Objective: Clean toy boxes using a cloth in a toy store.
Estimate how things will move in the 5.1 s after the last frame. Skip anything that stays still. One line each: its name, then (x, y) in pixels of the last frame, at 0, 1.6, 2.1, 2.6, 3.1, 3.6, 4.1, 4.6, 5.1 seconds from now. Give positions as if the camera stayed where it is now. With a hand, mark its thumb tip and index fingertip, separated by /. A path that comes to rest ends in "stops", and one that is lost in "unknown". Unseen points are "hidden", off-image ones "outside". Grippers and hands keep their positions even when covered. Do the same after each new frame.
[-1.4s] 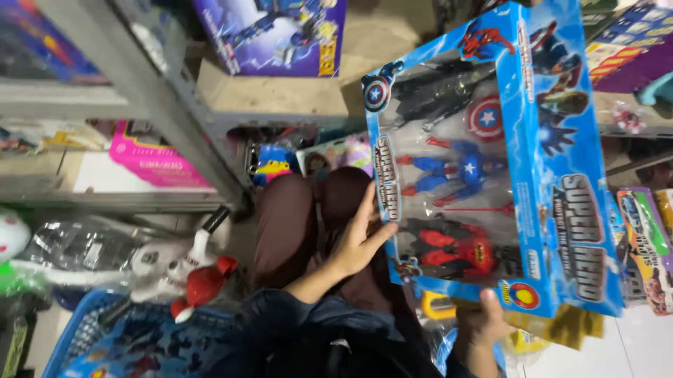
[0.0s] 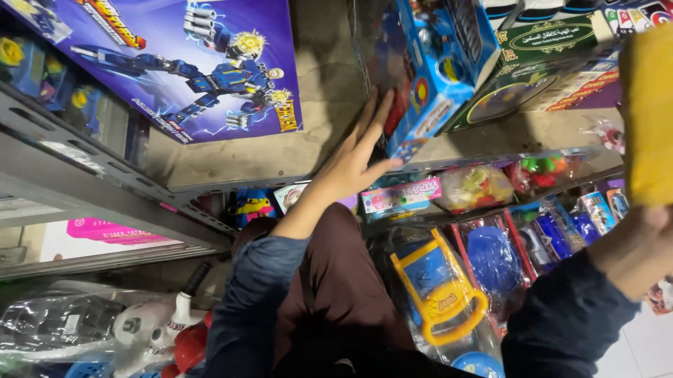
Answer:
blue Super Hero action figure box: (426, 71) (435, 45) (410, 81) stops
folded yellow cloth: hidden hidden (360, 231) outside outside outside outside outside outside
left hand: (402, 163)/(388, 95) (407, 110)/(389, 45) (254, 306)/(225, 254) outside outside outside outside outside outside

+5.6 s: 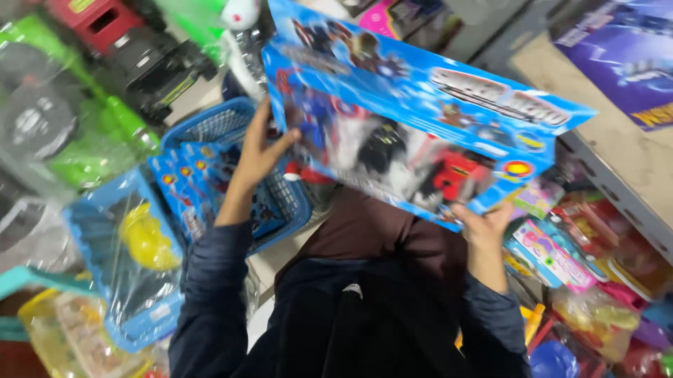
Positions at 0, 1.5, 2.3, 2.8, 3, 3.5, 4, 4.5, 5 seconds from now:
blue Super Hero action figure box: (400, 131) (434, 220) (434, 225) (442, 205) (438, 205) (441, 215) (449, 217) stops
folded yellow cloth: hidden (510, 305) (550, 260) (545, 265) (524, 298) (561, 290) (549, 314) (543, 314) (542, 308)
left hand: (301, 137)/(277, 91) (385, 205)/(376, 164) (388, 206)/(379, 164) (387, 192)/(374, 149) (382, 196)/(368, 151) (381, 200)/(368, 154) (386, 201)/(375, 153) stops
right hand: (452, 206)/(483, 179) (495, 316)/(504, 302) (510, 278)/(532, 267) (506, 293)/(518, 280) (498, 316)/(499, 303) (514, 313)/(555, 290) (520, 332)/(544, 311) (508, 330)/(534, 309) (503, 326)/(534, 304)

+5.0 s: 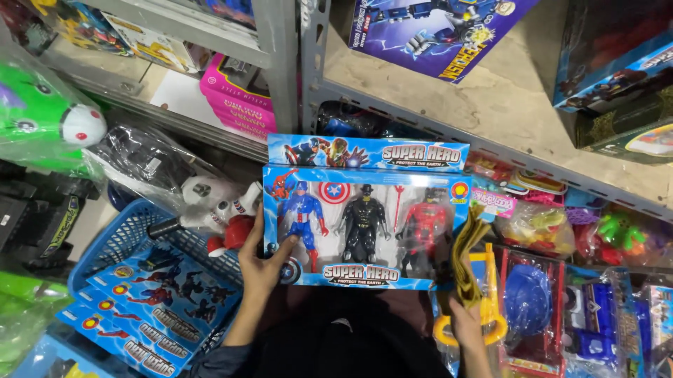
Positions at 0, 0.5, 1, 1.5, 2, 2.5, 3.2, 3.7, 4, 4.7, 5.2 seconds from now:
folded yellow cloth: (468, 255) (469, 257) (470, 256) (478, 250) (408, 229) (394, 234) (435, 215) (452, 216) (434, 207) (430, 176) (409, 175)
left hand: (296, 238)/(263, 205) (296, 239)/(263, 206) (297, 238)/(264, 204) (301, 237)/(269, 202) (301, 239)/(269, 204) (301, 237)/(269, 203) (295, 234)/(268, 203) (302, 230)/(276, 197) (299, 229)/(274, 197) (273, 222)/(276, 200) (251, 235)/(275, 203)
right hand: (449, 288)/(462, 255) (455, 288)/(465, 261) (456, 281)/(468, 259) (462, 277)/(466, 264) (399, 265)/(388, 226) (383, 280)/(362, 238) (400, 255)/(393, 220) (402, 258)/(406, 223) (396, 246)/(400, 206) (377, 215)/(385, 172) (360, 221)/(359, 179)

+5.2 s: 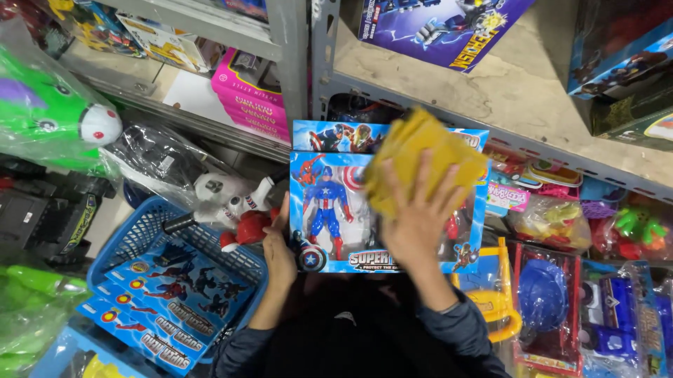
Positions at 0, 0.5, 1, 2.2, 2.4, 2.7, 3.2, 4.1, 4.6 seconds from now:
folded yellow cloth: (423, 166) (314, 181) (328, 236) (353, 239) (445, 222) (415, 234) (438, 234) (420, 172) (322, 193)
left hand: (265, 226)/(288, 195) (252, 236)/(276, 210) (243, 239)/(261, 194) (304, 220)/(293, 202) (304, 220)/(289, 197) (307, 221)/(292, 196) (306, 221)/(291, 196) (297, 222)/(286, 199) (248, 234)/(275, 207)
right hand: (373, 212)/(373, 170) (319, 222)/(292, 182) (341, 274)/(300, 250) (364, 283)/(332, 252) (414, 257)/(406, 228) (392, 272)/(386, 239) (412, 270)/(412, 234) (379, 210)/(385, 173) (318, 241)/(293, 200)

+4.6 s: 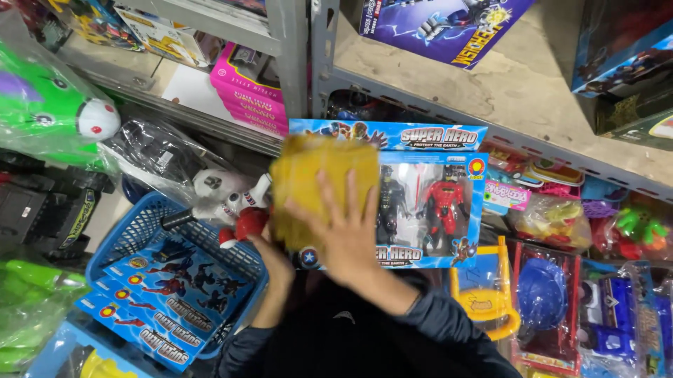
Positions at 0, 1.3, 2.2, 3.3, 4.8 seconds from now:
folded yellow cloth: (324, 191) (413, 239) (314, 189) (419, 254) (426, 237)
left hand: (249, 231)/(277, 205) (303, 222)/(291, 201) (261, 224)/(285, 216) (304, 221)/(294, 204) (303, 224)/(289, 202)
right hand: (320, 239)/(295, 198) (405, 278)/(383, 246) (333, 230)/(294, 199) (413, 284)/(401, 252) (408, 276)/(400, 240)

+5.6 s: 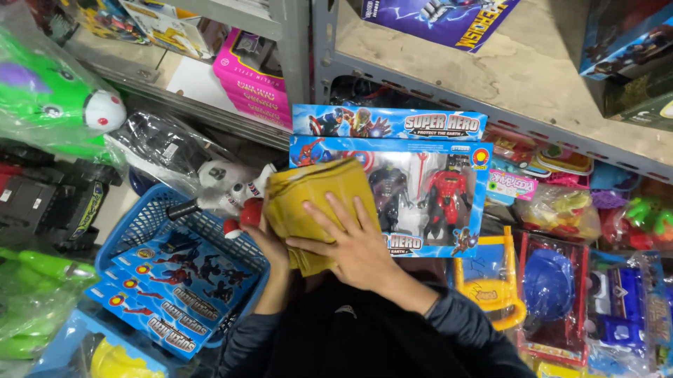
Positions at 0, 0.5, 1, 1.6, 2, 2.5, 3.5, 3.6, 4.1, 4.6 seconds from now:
blue Super Hero action figure box: (389, 187) (382, 190) (359, 179) (368, 183) (371, 182) (383, 178) (394, 155) (392, 151) (391, 153) (391, 157)
folded yellow cloth: (319, 212) (461, 149) (459, 201) (446, 175) (440, 213) (444, 209) (474, 123) (454, 180) (453, 183) (472, 123)
left hand: (242, 223)/(268, 187) (303, 225)/(275, 186) (301, 190)/(257, 165) (336, 175)/(298, 118) (336, 161)/(299, 113) (349, 156)/(316, 101) (360, 128)/(329, 72) (357, 125)/(326, 69) (356, 129)/(324, 74) (355, 135)/(322, 79)
right hand: (333, 256)/(293, 229) (422, 191)/(422, 148) (446, 241)/(449, 202) (444, 186)/(433, 186) (425, 223)/(441, 190) (436, 214)/(449, 187) (456, 145)/(466, 118) (436, 199)/(449, 172) (441, 208)/(444, 186) (460, 138)/(469, 114)

